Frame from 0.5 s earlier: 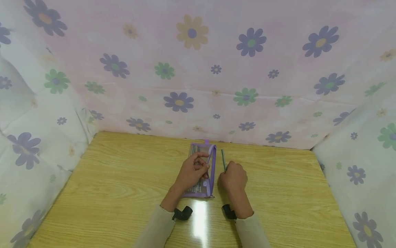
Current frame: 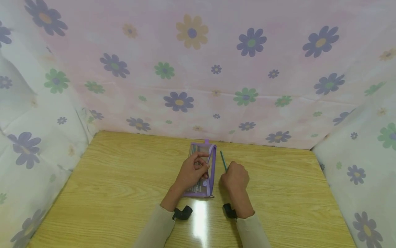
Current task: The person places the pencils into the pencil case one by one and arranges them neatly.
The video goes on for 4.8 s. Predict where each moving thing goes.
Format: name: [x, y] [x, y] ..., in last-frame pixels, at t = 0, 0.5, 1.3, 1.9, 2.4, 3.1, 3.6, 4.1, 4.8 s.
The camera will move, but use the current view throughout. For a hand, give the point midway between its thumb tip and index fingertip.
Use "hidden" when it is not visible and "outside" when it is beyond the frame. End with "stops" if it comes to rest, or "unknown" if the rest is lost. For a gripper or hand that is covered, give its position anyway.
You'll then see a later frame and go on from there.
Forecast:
green pencil: [227, 173] [228, 175] [222, 175] [216, 172] [213, 171] [211, 171] [211, 170] [210, 169] hidden
right hand: [225, 176] [224, 176] [217, 174] [212, 170] [209, 169] [208, 168] stops

